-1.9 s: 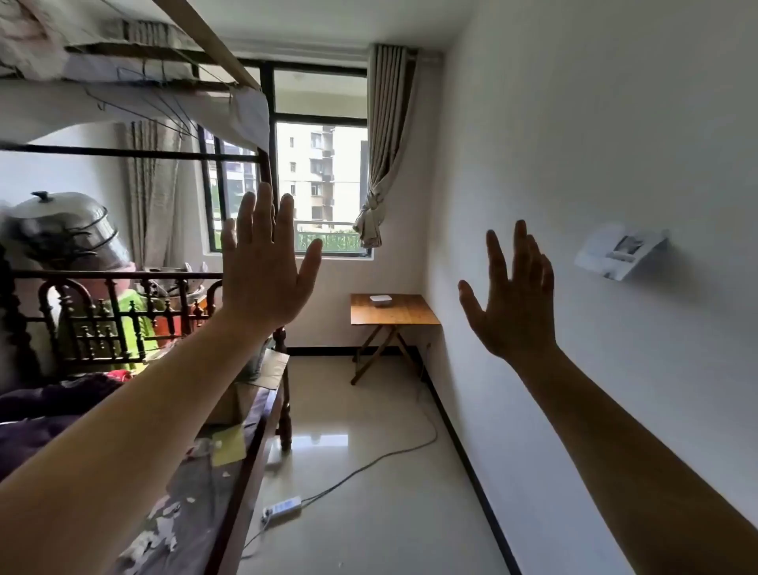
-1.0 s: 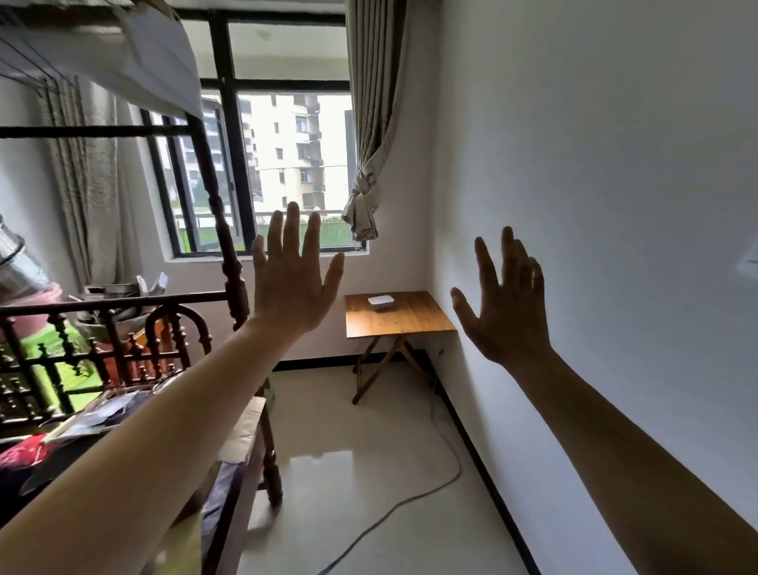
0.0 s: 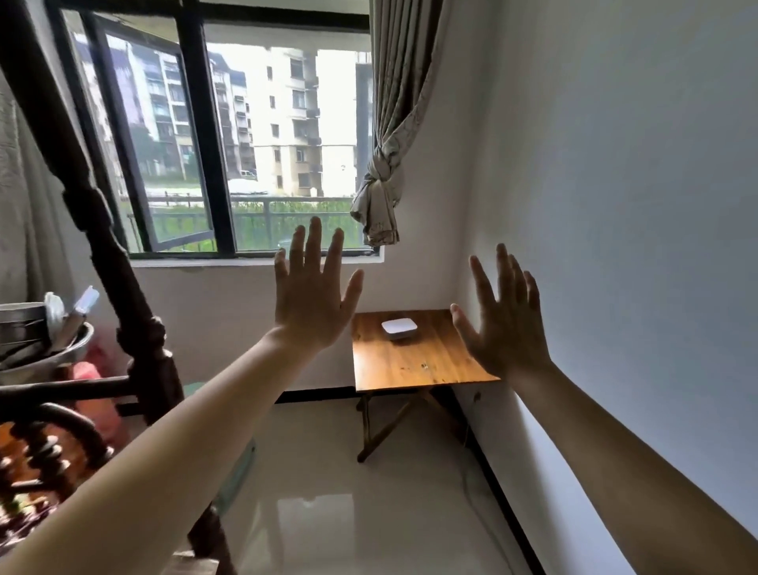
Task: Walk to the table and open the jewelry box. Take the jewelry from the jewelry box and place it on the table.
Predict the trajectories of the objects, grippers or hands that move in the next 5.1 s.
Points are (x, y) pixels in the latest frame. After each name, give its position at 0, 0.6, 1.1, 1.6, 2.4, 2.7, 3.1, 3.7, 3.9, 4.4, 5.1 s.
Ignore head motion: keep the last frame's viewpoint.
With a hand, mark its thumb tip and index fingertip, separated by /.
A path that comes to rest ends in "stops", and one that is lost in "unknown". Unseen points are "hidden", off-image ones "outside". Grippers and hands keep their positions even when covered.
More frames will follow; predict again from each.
clear jewelry box with white lid: (399, 328) (399, 328) (399, 328) (399, 328) (399, 328) (407, 330) (413, 341) (411, 335) (413, 333) (409, 333) (408, 328)
left hand: (358, 270)/(335, 228) (336, 243)/(322, 223) (324, 243)/(316, 232) (372, 258)/(372, 252) (397, 319)/(395, 314) (403, 330)/(408, 324) (397, 340)/(418, 331) (402, 321)/(410, 323) (412, 312)/(412, 315) (405, 318)/(407, 319) (393, 316)/(390, 322)
right hand: (455, 305)/(476, 256) (404, 264)/(416, 240) (370, 256)/(377, 237) (402, 264)/(414, 255) (417, 315)/(429, 314) (419, 336)/(429, 335) (417, 353)/(431, 342) (408, 336)/(421, 343) (412, 340)/(422, 346) (409, 339)/(418, 342) (387, 332)/(397, 331)

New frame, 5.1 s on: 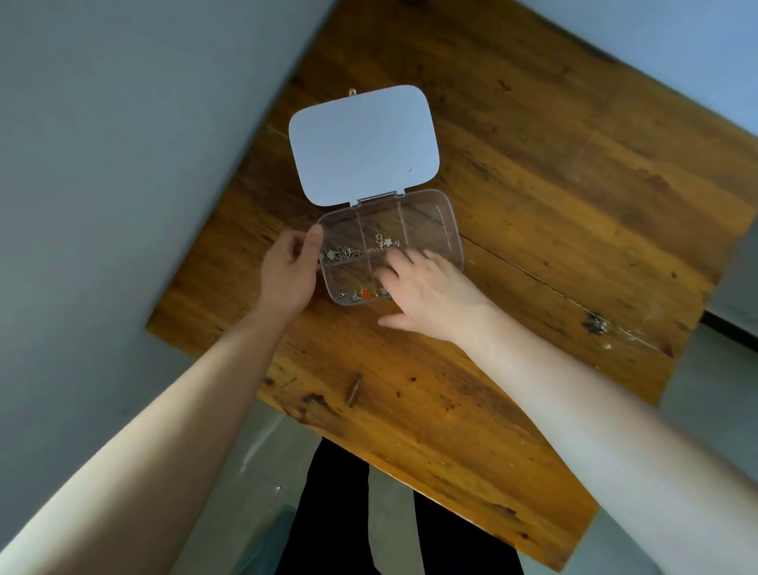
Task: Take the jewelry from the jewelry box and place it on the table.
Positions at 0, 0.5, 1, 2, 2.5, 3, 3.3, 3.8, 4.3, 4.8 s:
silver chain with round white pendant: (415, 301) (381, 296) (405, 305) (456, 324) stops
silver chain with round pale charm: (342, 254) (342, 254) (342, 254) (346, 252) (348, 252) (420, 327) (416, 333) stops
left hand: (315, 226)/(319, 248) (317, 224)/(319, 245) (319, 227)/(316, 240) (338, 255)/(349, 250) (353, 261)/(353, 257) (418, 334)/(418, 317) (384, 324)/(365, 289) (372, 311)/(365, 298) (376, 308)/(363, 296) (390, 307)/(362, 301)
right hand: (379, 314)/(382, 263) (358, 313)/(377, 274) (457, 216)/(469, 252) (482, 283)/(479, 271) (452, 279)/(459, 263) (458, 279)/(459, 267) (456, 279)/(457, 270) (454, 278)/(462, 273) (409, 260)/(385, 232) (409, 253)/(385, 244)

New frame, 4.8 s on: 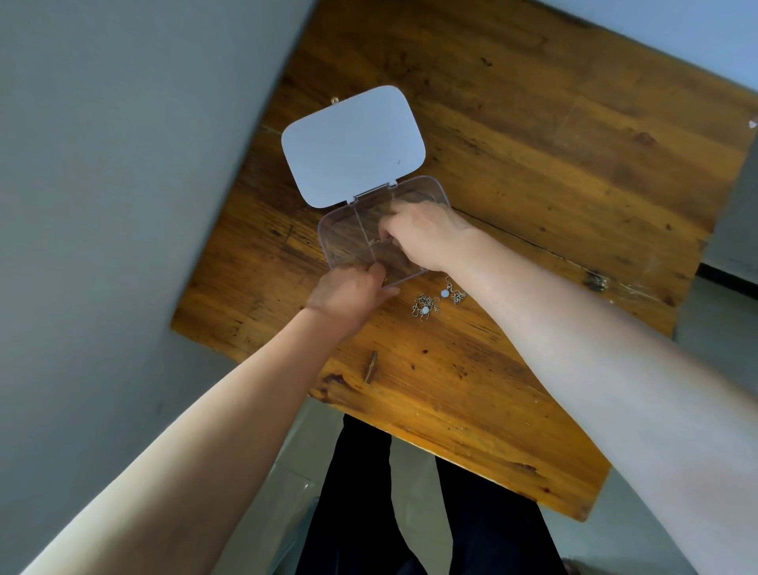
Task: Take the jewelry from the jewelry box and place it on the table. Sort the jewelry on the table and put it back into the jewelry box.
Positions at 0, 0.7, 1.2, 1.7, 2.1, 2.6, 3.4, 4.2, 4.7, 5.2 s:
silver chain with round pale charm: (424, 307) (424, 307) (424, 307) (424, 307) (424, 307) (424, 307) (424, 307) (431, 308) (431, 289) (374, 271)
small bracelet with star charm: (381, 236) (423, 283) (456, 319) stops
thin gold necklace with pendant: hidden hidden hidden (420, 336) (415, 316) (412, 318) (404, 307) (405, 327) stops
left hand: (397, 284)/(370, 282) (385, 257)/(363, 284) (391, 267)/(361, 284) (416, 293)/(422, 320) (378, 335)/(360, 310) (395, 292)/(386, 298) (400, 329)/(390, 305) (422, 312)/(424, 303) (426, 288)/(432, 289) (365, 269)/(368, 259)
right hand: (409, 231)/(387, 226) (454, 210)/(457, 210) (456, 326)/(453, 307) (472, 327)/(467, 315) (471, 331)/(468, 316) (467, 329)/(466, 319) (465, 327)/(466, 324) (473, 298)/(488, 261) (461, 296)/(457, 301) (452, 303)/(453, 280)

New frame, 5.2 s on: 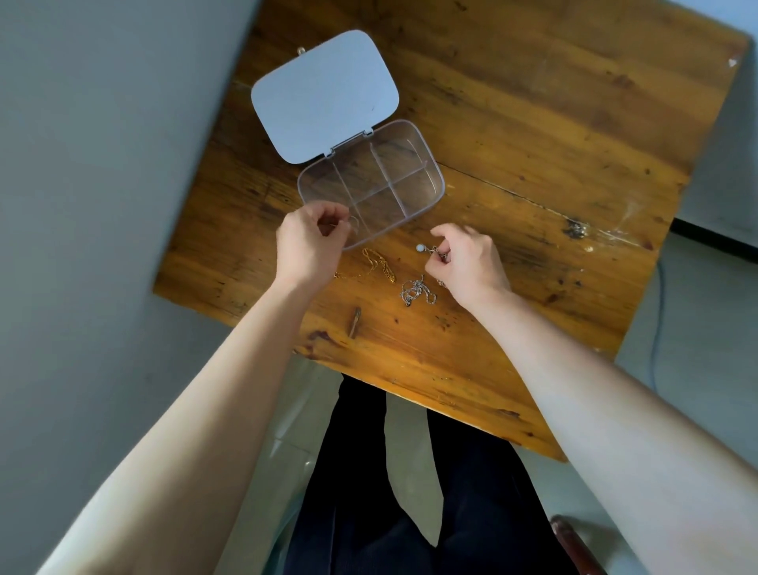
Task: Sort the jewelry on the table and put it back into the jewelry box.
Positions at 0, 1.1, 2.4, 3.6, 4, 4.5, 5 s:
silver chain with round white pendant: (428, 249) (383, 211) stops
small bracelet with star charm: (440, 273) (440, 273) (455, 279) (384, 205) stops
plain silver link chain: (417, 292) (417, 292) (418, 292) (340, 197) (347, 227) stops
thin gold necklace with pendant: (377, 263) (377, 263) (377, 263) (377, 263) (377, 263) (367, 262) (518, 210)
left hand: (342, 220)/(345, 210) (327, 232)/(300, 184) (406, 298)/(410, 292) (328, 197)/(328, 188) (324, 243)/(313, 229) (329, 278)/(331, 272) (480, 220)/(478, 219)
right hand: (433, 256)/(434, 233) (409, 195)/(395, 183) (454, 289)/(455, 273) (416, 224)/(410, 207) (408, 247)/(406, 231) (385, 266)/(388, 262) (546, 191)/(538, 192)

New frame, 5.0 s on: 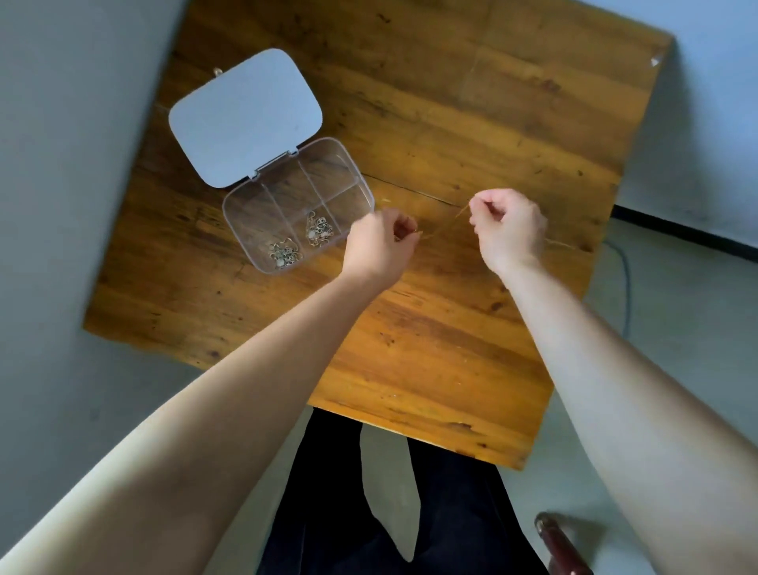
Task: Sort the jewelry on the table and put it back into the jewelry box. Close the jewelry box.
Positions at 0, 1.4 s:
thin gold necklace with pendant: (442, 224) (496, 160)
left hand: (414, 234)/(412, 232) (200, 123)/(161, 135)
right hand: (477, 200)/(471, 202) (342, 154)/(352, 153)

